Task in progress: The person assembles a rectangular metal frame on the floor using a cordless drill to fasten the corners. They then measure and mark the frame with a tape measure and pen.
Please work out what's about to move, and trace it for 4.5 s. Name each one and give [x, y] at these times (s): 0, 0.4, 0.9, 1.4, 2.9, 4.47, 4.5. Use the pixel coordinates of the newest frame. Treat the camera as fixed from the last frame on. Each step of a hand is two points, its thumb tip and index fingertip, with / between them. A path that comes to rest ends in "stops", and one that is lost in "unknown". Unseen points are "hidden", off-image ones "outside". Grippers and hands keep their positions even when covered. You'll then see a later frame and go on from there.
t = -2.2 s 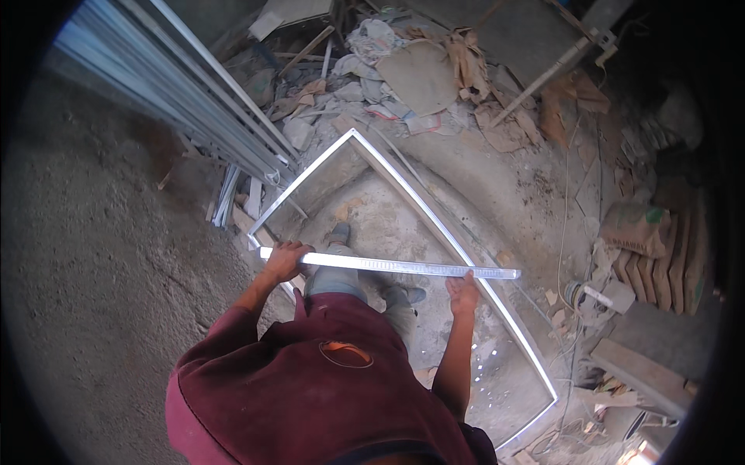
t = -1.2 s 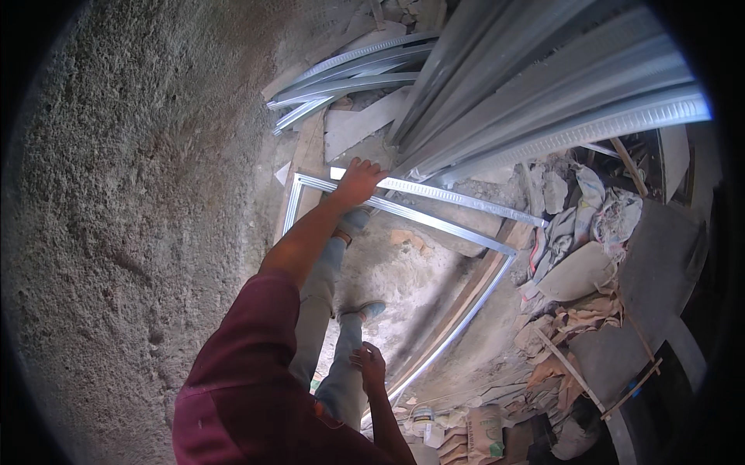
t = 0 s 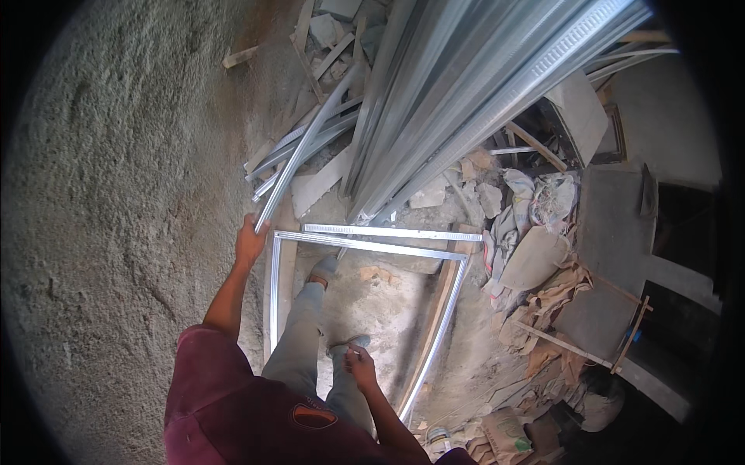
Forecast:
ribbed silver metal channel: [303, 145] [253, 147] outside outside outside stops
left hand: [267, 223]/[255, 218] [249, 311]/[229, 300] [438, 439]/[459, 428] outside outside stops
right hand: [347, 353]/[348, 347] [337, 338]/[344, 315] outside outside outside outside outside

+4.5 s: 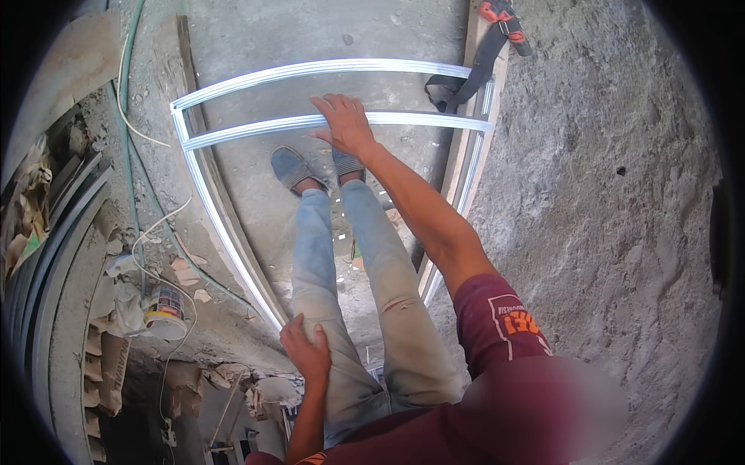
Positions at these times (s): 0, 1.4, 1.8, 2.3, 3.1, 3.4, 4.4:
ribbed silver metal channel: [338, 119] [391, 111] [388, 110] [387, 108] [380, 103] [382, 98] [337, 127]
left hand: [318, 329]/[300, 317] [390, 122]/[398, 101] [393, 118]/[400, 97] [397, 116]/[406, 95] [399, 111]/[411, 91] [402, 109]/[412, 89] [285, 364]/[273, 351]
right hand: [317, 126]/[315, 99] [461, 132]/[466, 130] [462, 133]/[466, 129] [464, 134]/[468, 131] [466, 134]/[470, 133] [465, 134]/[471, 133] [426, 255]/[425, 228]

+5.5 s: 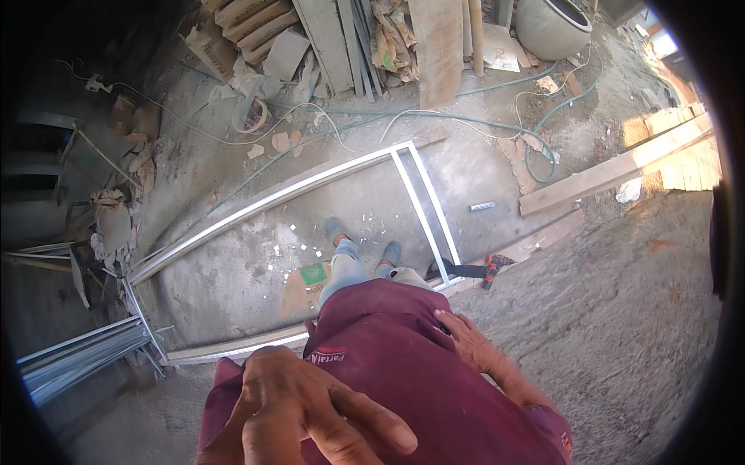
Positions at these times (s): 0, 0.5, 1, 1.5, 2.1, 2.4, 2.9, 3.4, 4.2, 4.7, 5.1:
left hand: outside outside [305, 273]/[298, 263] [330, 327]/[329, 324] [299, 321]/[299, 318] [245, 338]/[247, 337] [261, 326]/[259, 323] [187, 320]/[191, 319] [132, 314]/[135, 313] [119, 290]/[121, 290] [112, 262]/[111, 264]
right hand: [442, 358]/[432, 323] [441, 338]/[416, 316] [444, 335]/[428, 304] [457, 295]/[452, 268] [348, 229]/[355, 218] [285, 222]/[293, 214] [208, 216]/[214, 212] [148, 229]/[153, 223] [105, 271]/[104, 266] [86, 271]/[82, 268] [87, 271]/[81, 268]

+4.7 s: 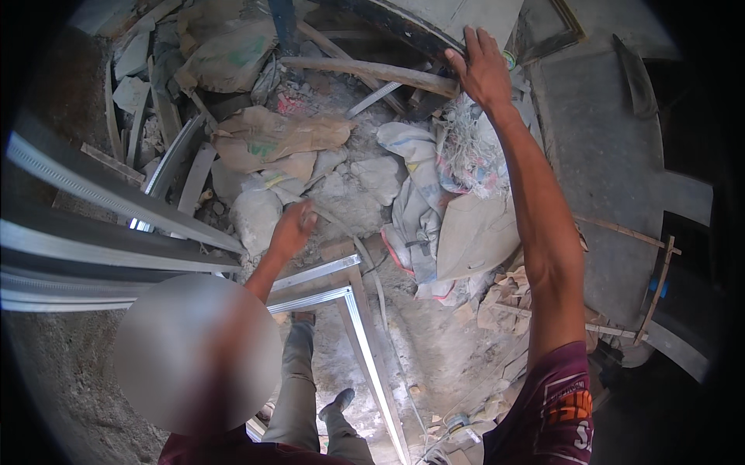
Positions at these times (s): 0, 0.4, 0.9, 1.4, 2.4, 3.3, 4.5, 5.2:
worn grey metal channel: [374, 99] [393, 92] [389, 90] [365, 137] outside outside outside outside
left hand: [314, 217]/[311, 201] [395, 100]/[388, 83] [395, 95]/[386, 82] [371, 137]/[368, 124] outside outside outside outside
right hand: [447, 50]/[471, 24] [446, 54]/[475, 28] [437, 51]/[468, 22] [427, 49]/[457, 16] outside outside outside outside

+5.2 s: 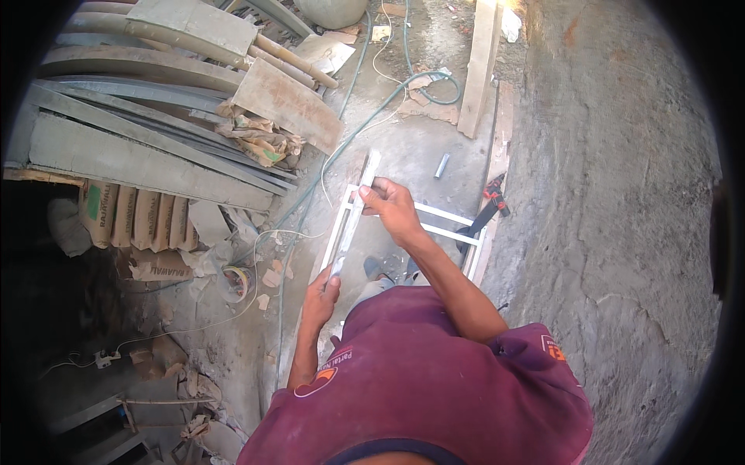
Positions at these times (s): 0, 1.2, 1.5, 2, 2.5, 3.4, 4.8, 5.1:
ribbed silver metal channel: [431, 229] [431, 229] [431, 229] [431, 229] [394, 223] [377, 221] [380, 225] [380, 214]
worn grey metal channel: [353, 221] [295, 178] [253, 218] [239, 255] [306, 228] [317, 221] [312, 236] [310, 238]
left hand: [337, 276]/[338, 264] [294, 179]/[306, 174] [287, 234]/[277, 228] [276, 249]/[269, 251] [332, 213]/[320, 217] [324, 215]/[310, 218] [312, 231]/[306, 235] [311, 232]/[306, 233]
right hand: [361, 187]/[356, 186] [345, 262]/[342, 250] [392, 271]/[392, 251] [438, 311]/[442, 314] [382, 216]/[381, 209] [366, 216]/[363, 204] [365, 221]/[361, 215] [361, 208]/[355, 198]

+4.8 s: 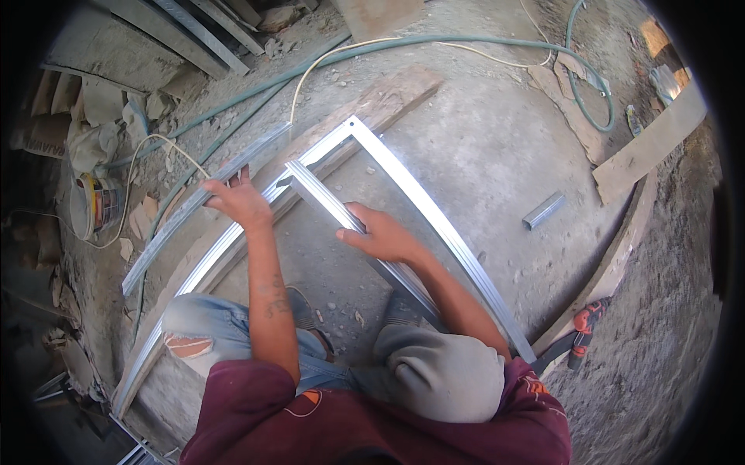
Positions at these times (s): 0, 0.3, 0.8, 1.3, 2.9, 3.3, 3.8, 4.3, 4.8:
ribbed silver metal channel: [372, 250] [397, 248] [525, 196] [527, 190] [491, 124] stops
worn grey metal channel: [200, 198] [200, 199] [167, 191] [354, 249] [373, 292] stops
white electrical cable: [320, 59] [320, 59] [320, 59] [320, 59] [305, 79] [261, 94] stops
left hand: [202, 185]/[199, 182] [204, 186]/[208, 176] [222, 181]/[216, 171] [367, 267]/[350, 255] [142, 332]/[139, 317] [212, 342]/[211, 348] [214, 318]/[214, 328] [226, 320]/[224, 339] [252, 323]/[252, 340]
right hand: [342, 235]/[342, 210] [347, 209]/[350, 162] [478, 115]/[490, 87] [495, 134]/[506, 112] [268, 96]/[277, 78] [130, 208]/[143, 186] [103, 189]/[113, 183] [119, 204]/[120, 188] [95, 197]/[91, 180]

